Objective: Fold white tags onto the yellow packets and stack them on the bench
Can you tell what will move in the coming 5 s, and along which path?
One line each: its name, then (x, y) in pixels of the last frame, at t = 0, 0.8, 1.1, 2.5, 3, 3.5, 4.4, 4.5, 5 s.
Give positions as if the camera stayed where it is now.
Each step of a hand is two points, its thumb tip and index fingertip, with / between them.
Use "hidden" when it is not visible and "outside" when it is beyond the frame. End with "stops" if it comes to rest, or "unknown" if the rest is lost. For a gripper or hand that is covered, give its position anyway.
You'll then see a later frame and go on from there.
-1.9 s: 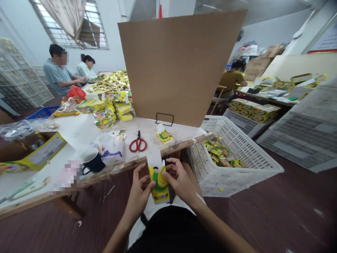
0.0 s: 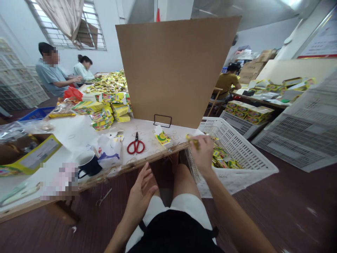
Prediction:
yellow-green carton with white flap: (163, 138) (142, 170) (146, 185) (156, 192) (155, 190) (155, 191) hidden hidden hidden
yellow-green carton with white flap: hidden (161, 141) (161, 141) (161, 141) (161, 141) (161, 141) (162, 141) (163, 141) (140, 179)
left hand: (155, 184)/(147, 165) (138, 172)/(150, 169) (140, 177)/(151, 174) (155, 191)/(148, 172) (155, 188)/(152, 172) (155, 188)/(150, 171) (152, 184)/(150, 172) (149, 181)/(149, 172) (133, 173)/(147, 167)
right hand: (189, 145)/(188, 141) (151, 174)/(150, 178) (150, 183)/(147, 165) (160, 176)/(158, 181) (157, 181)/(155, 171) (159, 180)/(155, 169) (164, 147)/(161, 144) (166, 146)/(162, 146) (152, 192)/(141, 185)

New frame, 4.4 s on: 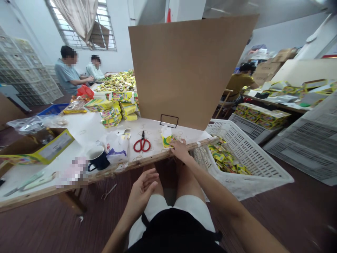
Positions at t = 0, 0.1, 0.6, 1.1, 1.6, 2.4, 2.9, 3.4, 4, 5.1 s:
yellow-green carton with white flap: (168, 141) (170, 140) (147, 176) (154, 185) (152, 186) (164, 183) (166, 191) (165, 189) (207, 141) hidden
yellow-green carton with white flap: hidden hidden (169, 138) (169, 138) (169, 138) (169, 138) (169, 138) (169, 138) (169, 138) (150, 177)
left hand: (158, 182)/(156, 170) (155, 179)/(155, 170) (140, 169)/(154, 165) (152, 177)/(160, 173) (152, 176)/(158, 173) (162, 188)/(157, 168) (164, 190)/(161, 172) (164, 190)/(161, 169) (163, 184)/(153, 162) (146, 173)/(156, 169)
right hand: (170, 146)/(168, 143) (172, 146)/(169, 145) (158, 189)/(148, 181) (159, 177)/(156, 164) (160, 181)/(160, 173) (170, 176)/(166, 168) (173, 173)/(165, 172) (168, 182)/(164, 169) (201, 146)/(200, 142) (153, 203)/(153, 196)

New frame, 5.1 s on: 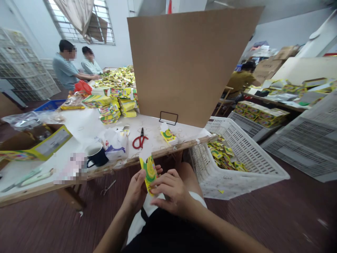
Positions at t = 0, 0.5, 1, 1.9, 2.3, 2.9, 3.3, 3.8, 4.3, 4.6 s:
yellow-green carton with white flap: (150, 174) (155, 181) (161, 179) (165, 186) (164, 185) hidden hidden hidden hidden hidden
yellow-green carton with white flap: (168, 134) (168, 134) (168, 134) (168, 134) (168, 134) (168, 134) (168, 136) (149, 170) (157, 180) (157, 178)
left hand: (145, 169)/(155, 166) (155, 175)/(157, 171) (159, 182)/(152, 162) (165, 186)/(162, 167) (163, 185)/(159, 166) (162, 182)/(160, 164) (159, 181)/(159, 169) (143, 166)/(155, 165) (155, 176)/(158, 168) (155, 175)/(157, 170)
right hand: (152, 199)/(152, 192) (159, 174)/(157, 165) (166, 172)/(165, 157) (168, 176)/(165, 166) (167, 176)/(165, 164) (194, 139)/(196, 137) (169, 142)/(170, 141) (152, 193)/(151, 197) (159, 178)/(156, 161) (159, 173)/(158, 174)

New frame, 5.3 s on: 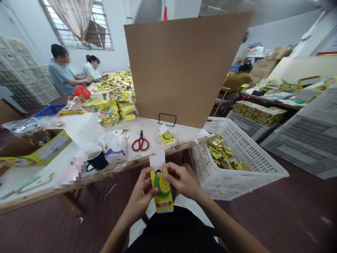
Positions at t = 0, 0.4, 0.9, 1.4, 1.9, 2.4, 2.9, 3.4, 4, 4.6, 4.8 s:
yellow-green carton with white flap: (162, 188) (162, 189) (162, 188) (174, 161) hidden hidden hidden hidden hidden hidden hidden
yellow-green carton with white flap: (167, 136) (167, 136) (167, 136) (167, 136) (166, 137) (147, 170) (157, 179) (160, 177) (162, 185) stops
left hand: (160, 187)/(155, 173) (161, 188)/(157, 167) (161, 185)/(157, 168) (160, 182)/(151, 162) (157, 180)/(153, 167) (140, 168)/(155, 169) (155, 176)/(157, 171) (154, 176)/(143, 161) (159, 183)/(154, 165) (159, 183)/(157, 168) (159, 182)/(157, 167)
right hand: (164, 175)/(161, 173) (167, 170)/(161, 161) (164, 179)/(160, 168) (182, 155)/(180, 153) (166, 144)/(167, 142) (148, 193)/(147, 196) (160, 167)/(155, 171) (162, 170)/(161, 160) (166, 168)/(164, 160) (162, 178)/(158, 167) (164, 176)/(161, 168)

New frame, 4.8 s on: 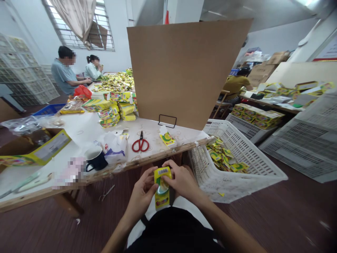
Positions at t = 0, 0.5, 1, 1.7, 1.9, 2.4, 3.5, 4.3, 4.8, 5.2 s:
yellow-green carton with white flap: (166, 138) (166, 138) (166, 138) (166, 138) (167, 141) (154, 178) (164, 188) (162, 186) (163, 189) (225, 135)
left hand: (160, 183)/(158, 168) (160, 184)/(157, 168) (156, 179)/(157, 174) (152, 176)/(153, 169) (150, 173)/(154, 169) (150, 175)/(156, 171) (163, 188)/(156, 176) (161, 184)/(157, 170) (161, 186)/(155, 172) (162, 182)/(155, 166)
right hand: (164, 177)/(162, 169) (166, 169)/(160, 165) (166, 174)/(161, 173) (168, 144)/(169, 145) (166, 151)/(166, 154) (155, 181)/(153, 164) (166, 176)/(164, 178) (166, 178)/(162, 168) (163, 175)/(159, 171) (190, 140)/(192, 134)

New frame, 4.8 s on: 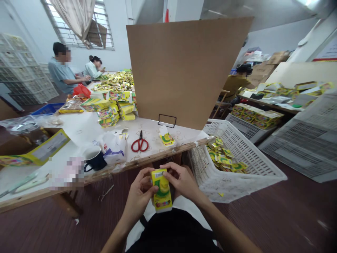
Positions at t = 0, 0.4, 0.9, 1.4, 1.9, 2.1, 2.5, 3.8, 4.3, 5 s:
yellow-green carton with white flap: (162, 190) (225, 135) hidden hidden hidden hidden hidden hidden hidden hidden
yellow-green carton with white flap: (166, 138) (166, 138) (164, 136) (147, 175) (154, 186) (154, 185) (157, 176) (162, 191) (163, 191) hidden
left hand: (160, 187)/(154, 172) (161, 183)/(154, 167) (150, 176)/(153, 170) (136, 171)/(153, 168) (153, 178)/(159, 174) (154, 177)/(158, 173) (157, 179)/(146, 165) (163, 188)/(160, 171) (164, 187)/(159, 171) (158, 184)/(158, 175)
right hand: (162, 176)/(158, 171) (189, 140)/(191, 134) (166, 146)/(165, 148) (152, 197)/(152, 198) (159, 181)/(155, 170) (158, 179)/(160, 179) (165, 173)/(165, 166) (165, 183)/(162, 170) (168, 175)/(166, 173) (166, 147)/(169, 145)

